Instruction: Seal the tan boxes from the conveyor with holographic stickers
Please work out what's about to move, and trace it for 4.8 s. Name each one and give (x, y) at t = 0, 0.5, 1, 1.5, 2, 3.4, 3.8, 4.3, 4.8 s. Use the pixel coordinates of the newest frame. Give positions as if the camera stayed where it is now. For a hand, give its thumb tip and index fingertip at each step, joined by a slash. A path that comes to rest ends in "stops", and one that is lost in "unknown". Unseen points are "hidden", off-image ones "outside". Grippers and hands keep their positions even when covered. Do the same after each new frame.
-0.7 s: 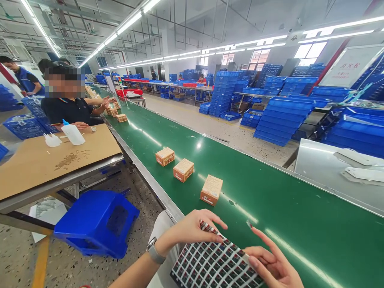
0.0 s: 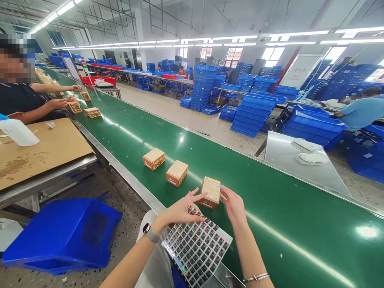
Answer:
holographic sticker sheet: (198, 250) (203, 255) (211, 261) (210, 256) (204, 253) (220, 269) (209, 259) (204, 254) (207, 264)
tan box: (210, 192) (220, 197) (231, 202) (314, 256) stops
tan box: (177, 173) (177, 173) (177, 173) (177, 173) (177, 173) (245, 212) (282, 233) stops
tan box: (154, 158) (154, 158) (154, 158) (154, 158) (154, 158) (154, 158) (154, 158) (154, 158) (229, 207)
left hand: (206, 224)/(205, 224) (215, 230)/(215, 231) (225, 241)/(225, 240) (215, 226)/(218, 223) (207, 214)/(207, 218) (232, 240)/(235, 243) (219, 221)/(210, 231) (212, 219)/(212, 221) (220, 233)/(224, 234)
right hand: (222, 186)/(220, 187) (228, 191)/(226, 192) (238, 194)/(243, 193) (244, 223)/(238, 218) (233, 215)/(231, 215) (250, 201)/(254, 198) (234, 228)/(230, 222) (234, 213)/(232, 214) (236, 201)/(232, 202)

